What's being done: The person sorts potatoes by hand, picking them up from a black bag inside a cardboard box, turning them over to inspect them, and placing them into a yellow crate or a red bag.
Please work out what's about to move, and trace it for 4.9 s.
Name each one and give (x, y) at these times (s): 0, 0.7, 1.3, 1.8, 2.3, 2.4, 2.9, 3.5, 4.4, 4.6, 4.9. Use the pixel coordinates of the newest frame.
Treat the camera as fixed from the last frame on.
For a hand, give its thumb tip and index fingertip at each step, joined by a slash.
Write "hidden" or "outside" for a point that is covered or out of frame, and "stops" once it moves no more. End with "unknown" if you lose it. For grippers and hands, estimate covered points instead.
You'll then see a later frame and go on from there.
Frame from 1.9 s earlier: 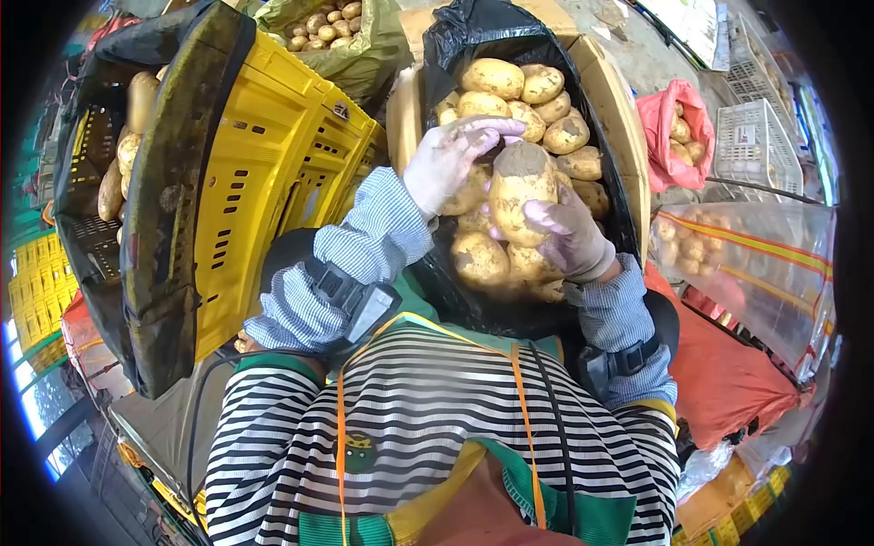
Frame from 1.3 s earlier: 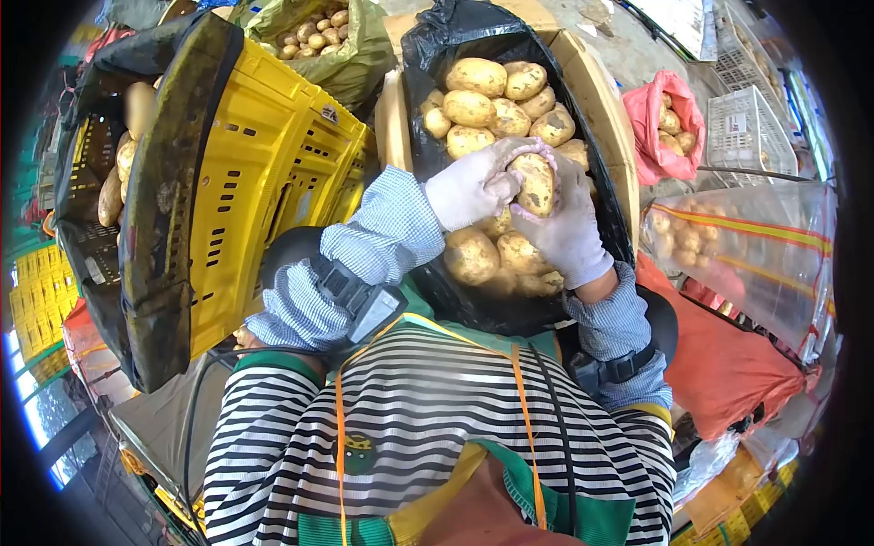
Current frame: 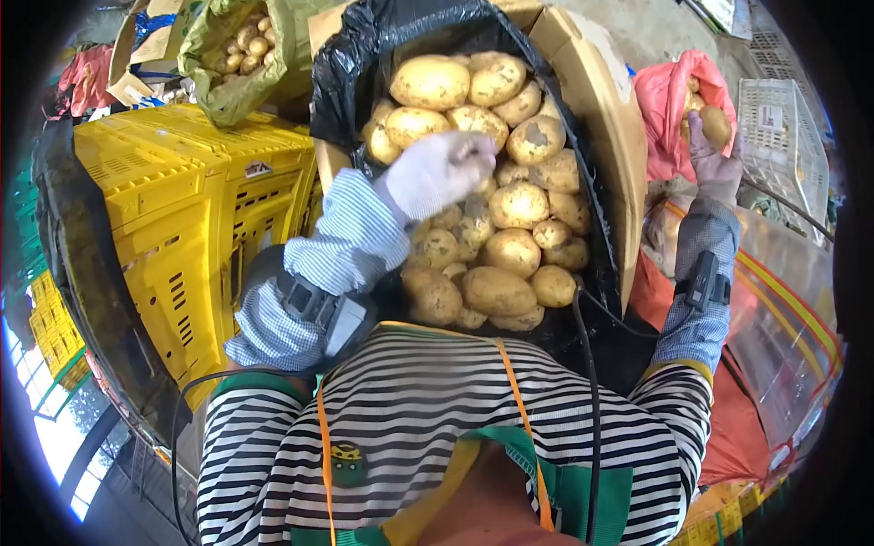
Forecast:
round mud-speckled potato: (433, 298) (435, 303) (427, 347) (222, 457) (211, 385) (188, 365) hidden hidden hidden hidden hidden
long oval potato: (498, 291) (490, 292) (527, 328) (271, 501) (220, 368) (194, 346) hidden hidden hidden hidden hidden
large broad potato: (512, 253) (512, 253) (512, 253) (512, 253) (512, 253) (512, 253) (512, 253) (509, 256) (420, 346) (410, 311) (307, 276)
left hand: (490, 165)/(490, 154) (423, 313)/(456, 279) (444, 394)/(473, 363) (210, 466)/(207, 456) (207, 403)/(195, 378) (189, 388)/(175, 363) (139, 281)/(146, 258) (152, 321)/(153, 309) (345, 408)/(403, 360) (324, 347)/(378, 310) (210, 316)/(244, 270)
right hand: (737, 132)/(711, 110) (474, 334)/(485, 276) (503, 370)/(520, 345) outside/(233, 501) (239, 456)/(224, 427) (244, 466)/(229, 434) (406, 524)/(415, 468) (505, 268)/(529, 241) (487, 436)/(486, 381) (510, 328)/(508, 304) (495, 336)/(509, 310)

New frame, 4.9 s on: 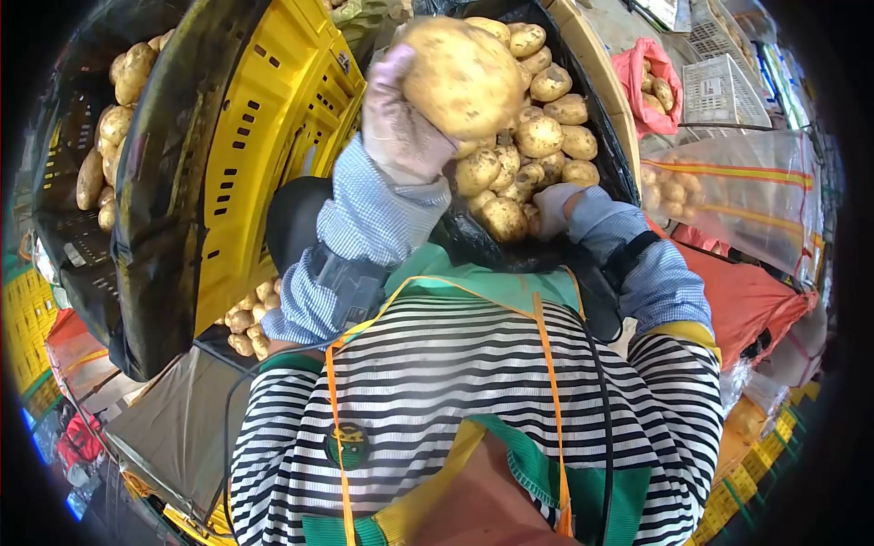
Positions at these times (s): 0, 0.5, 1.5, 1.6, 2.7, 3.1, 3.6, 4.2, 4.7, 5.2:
large broad potato: (457, 78) (423, 48) (456, 93) (471, 148) (190, 345) hidden hidden hidden hidden hidden
smooth oblong potato: hidden (533, 184) (545, 195) (564, 197) (547, 226) (537, 207) (529, 215) (545, 239) (563, 206) (563, 191)
left hand: (398, 47)/(448, 27) (336, 44)/(403, 9) (381, 89)/(442, 34) (399, 139)/(460, 69) (170, 374)/(166, 335) (128, 268)/(135, 249) (143, 295)/(152, 281) (469, 335)/(453, 215) (540, 200)/(541, 164) (527, 176)/(535, 130)
right hand: (547, 232)/(550, 215) (536, 178)/(537, 170) (567, 195)/(551, 154) (600, 198)/(575, 164) (577, 209)/(513, 189) (543, 189)/(554, 178) (544, 215)/(545, 185) (553, 229)/(507, 231) (597, 213)/(558, 182) (603, 190)/(548, 167)

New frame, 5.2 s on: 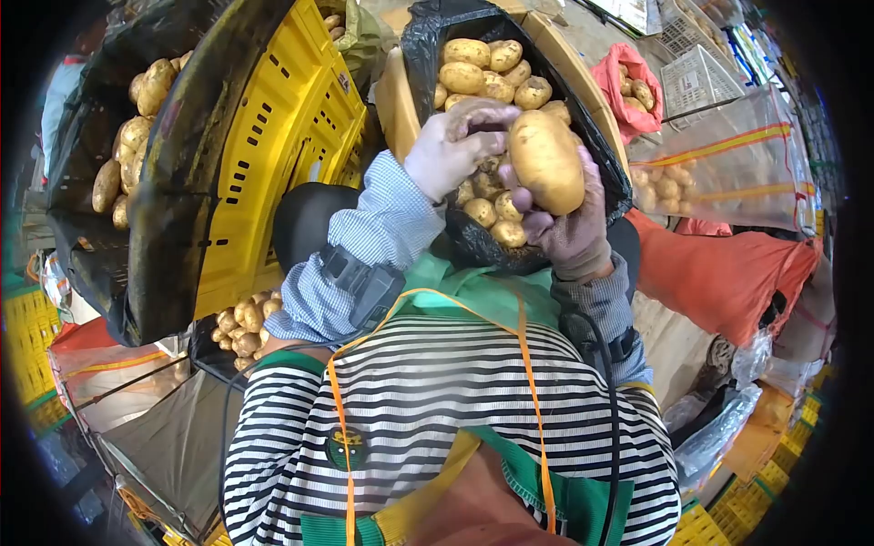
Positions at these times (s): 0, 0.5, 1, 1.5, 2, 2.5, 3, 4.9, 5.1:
smooth oblong potato: (545, 161) (512, 151) (112, 84) hidden hidden hidden hidden hidden hidden
long pale speckled potato: hidden hidden hidden hidden (516, 167) (534, 133) (534, 161) hidden hidden
left hand: (509, 147)/(512, 112) (525, 185)/(490, 114) (431, 112)/(430, 100) (415, 91)/(417, 84) (428, 53)/(435, 51) (509, 135)/(510, 87) (529, 193)/(543, 131) (454, 101)/(452, 85) (436, 75)/(434, 66)
right hand: (582, 154)/(529, 142) (544, 155)/(497, 151) (87, 97)/(131, 50) outside (519, 149)/(527, 161) (567, 149)/(551, 111) (559, 154)/(562, 123) unknown

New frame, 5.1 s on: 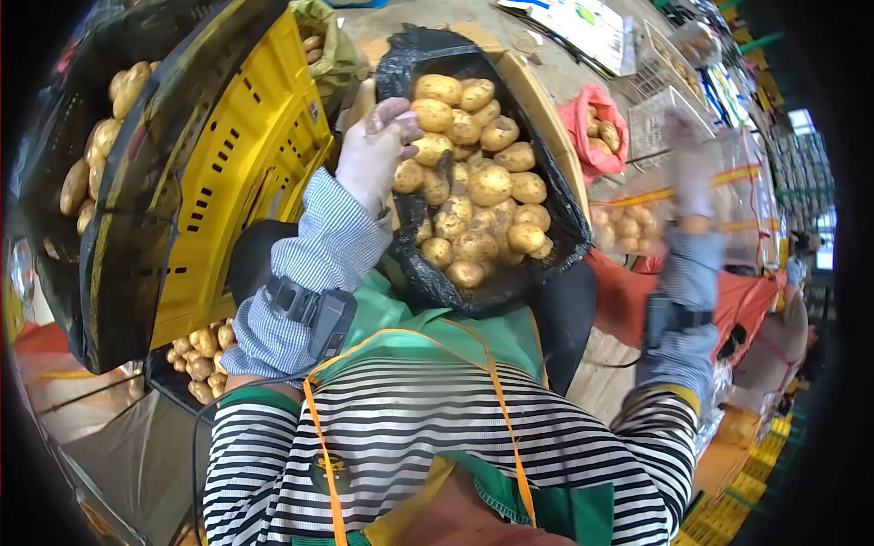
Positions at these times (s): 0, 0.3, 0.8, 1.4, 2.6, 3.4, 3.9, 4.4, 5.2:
oval potato with a dirt patch: (500, 132) (492, 131) (476, 140) (485, 192) (486, 188) (488, 196) (393, 158) hidden hidden
left hand: (406, 116)/(405, 105) (396, 105)/(398, 98) (472, 161)/(455, 117) (479, 225)/(489, 149) (477, 211)/(491, 155) (466, 218)/(493, 136) (402, 126)/(421, 132) (347, 133)/(347, 110) (335, 80)/(350, 73)
right hand: (663, 132)/(669, 122) (484, 146)/(505, 112) (464, 166)/(503, 115) (508, 209)/(522, 165) (527, 205)/(508, 179) (519, 221)/(509, 165) (467, 197)/(476, 93) (227, 45)/outside (439, 97)/(425, 108)

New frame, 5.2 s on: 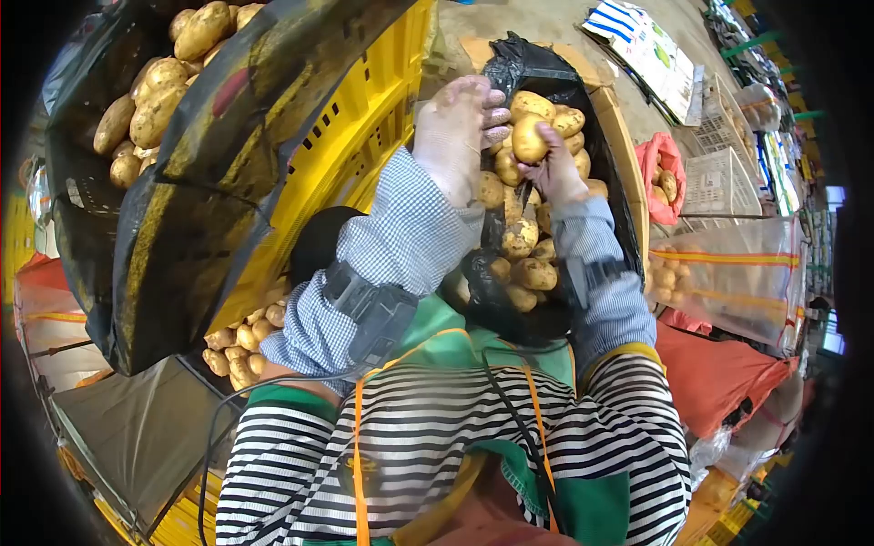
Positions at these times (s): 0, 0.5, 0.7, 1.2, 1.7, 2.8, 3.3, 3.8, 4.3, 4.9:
plump golden potato: (530, 138) (576, 236) (586, 240) (756, 269) hidden hidden hidden hidden hidden hidden
round dirt-streaked potato: (488, 190) (488, 190) (488, 190) (488, 190) (488, 190) (555, 248) (764, 269) hidden hidden hidden
large oval speckled potato: (531, 106) (531, 106) (531, 106) (531, 106) (531, 106) (531, 106) (531, 106) (531, 106) (527, 106) (569, 213)
left hand: (467, 82)/(478, 77) (554, 230)/(584, 172) (588, 245)/(602, 181) (491, 100)/(523, 116) (445, 80)/(481, 88) (573, 243)/(576, 223) (513, 126)/(552, 146) (478, 104)/(501, 104) (472, 88)/(490, 85) (580, 179)/(585, 160)
right hand: (543, 122)/(523, 127) (617, 229)/(570, 213) (605, 234)/(563, 217) (773, 286)/(754, 244) (620, 200)/(613, 186) (609, 249)/(553, 246) (789, 301)/(771, 263) (599, 169)/(598, 163) (524, 122)/(538, 91) (586, 230)/(578, 190)

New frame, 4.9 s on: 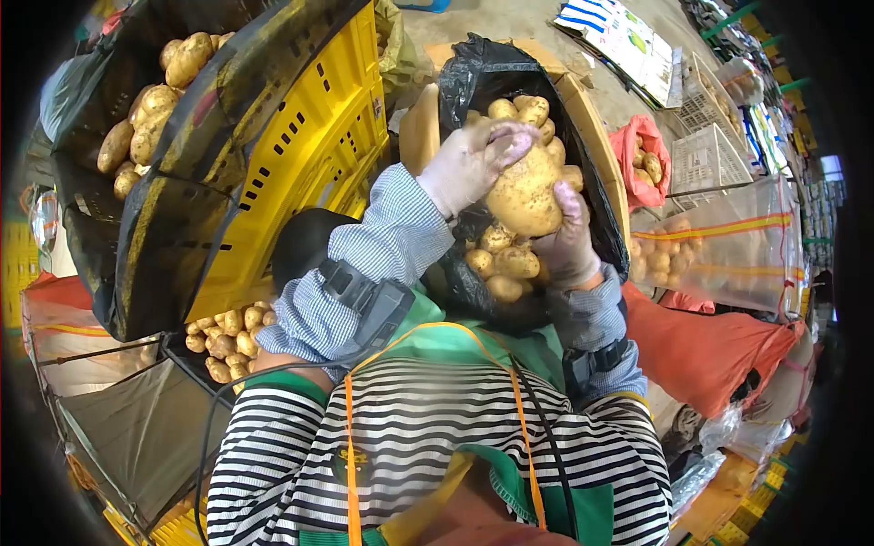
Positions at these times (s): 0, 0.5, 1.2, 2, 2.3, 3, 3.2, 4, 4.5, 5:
large oval speckled potato: (526, 188) (546, 230) (452, 99) (455, 102) (458, 107) (427, 83) (419, 76) (410, 198) (159, 341) (143, 288)
medium yellow potato: (486, 157) (486, 157) (615, 162) (780, 201) hidden hidden hidden hidden hidden hidden
small round potato: hidden hidden (480, 260) (480, 260) (480, 260) (480, 260) (480, 260) (471, 241) (482, 230) (490, 232)
left hand: (524, 151)/(531, 135) (543, 199)/(521, 187) (409, 62)/(448, 71) (424, 71)/(451, 73) (421, 75)/(455, 79) (380, 56)/(416, 56) (374, 49)/(414, 44) (337, 146)/(466, 137) (136, 352)/(148, 322) (127, 285)/(141, 274)
right hand: (543, 202)/(534, 167) (568, 230)/(541, 219) (466, 184)/(464, 175) (771, 190)/(775, 185) (801, 227)/(808, 223) (447, 120)/(454, 118) (457, 132)/(467, 120) (469, 261)/(477, 229) (476, 247)/(478, 218) (473, 247)/(480, 223)

